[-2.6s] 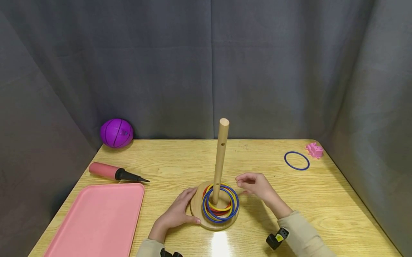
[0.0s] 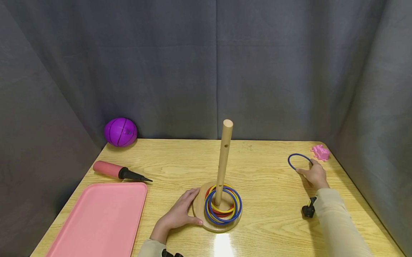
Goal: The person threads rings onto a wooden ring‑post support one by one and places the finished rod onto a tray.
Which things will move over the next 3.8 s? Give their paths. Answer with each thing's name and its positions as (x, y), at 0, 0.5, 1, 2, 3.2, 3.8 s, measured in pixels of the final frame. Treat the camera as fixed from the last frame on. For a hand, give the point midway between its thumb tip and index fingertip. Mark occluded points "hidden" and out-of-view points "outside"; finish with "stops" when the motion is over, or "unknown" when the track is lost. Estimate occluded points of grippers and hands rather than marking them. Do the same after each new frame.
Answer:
blue plastic ring: (300, 163) (291, 169) (281, 177) (276, 186) (262, 165) hidden
right hand: (300, 163) (290, 167) (281, 174) (280, 178) (269, 153) unknown

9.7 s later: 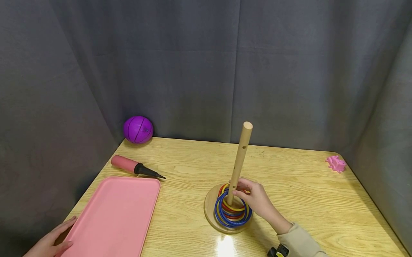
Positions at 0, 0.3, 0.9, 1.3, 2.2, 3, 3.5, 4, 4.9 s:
wooden ring post with stacked rings: (232, 189) (232, 189) (236, 189) (239, 190) (249, 187) (254, 187) (254, 187) (253, 187) (255, 184)
pink tray: (114, 218) (115, 218) (121, 219) (134, 219) (162, 220) (178, 221) (179, 220) (183, 219) (205, 209)
left hand: (86, 221) (86, 221) (96, 220) (110, 218) (133, 218) (148, 218) (140, 230) (147, 230) (175, 221)
right hand: (230, 184) (230, 184) (233, 185) (236, 185) (246, 181) (250, 181) stops

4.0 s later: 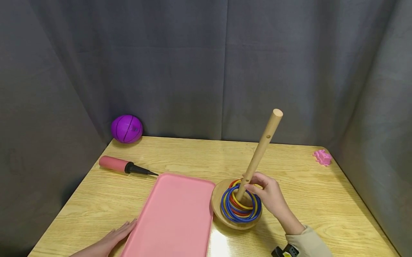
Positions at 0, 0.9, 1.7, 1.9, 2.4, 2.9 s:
wooden ring post with stacked rings: (245, 183) (246, 181) (239, 175) (236, 174) (233, 173) (232, 174)
pink tray: (175, 218) (197, 207) (218, 197) (221, 196) (223, 195) (224, 194)
left hand: (138, 231) (168, 221) (189, 211) (192, 209) unknown
right hand: (241, 177) (243, 175) (236, 171) (234, 170) (231, 169) (230, 171)

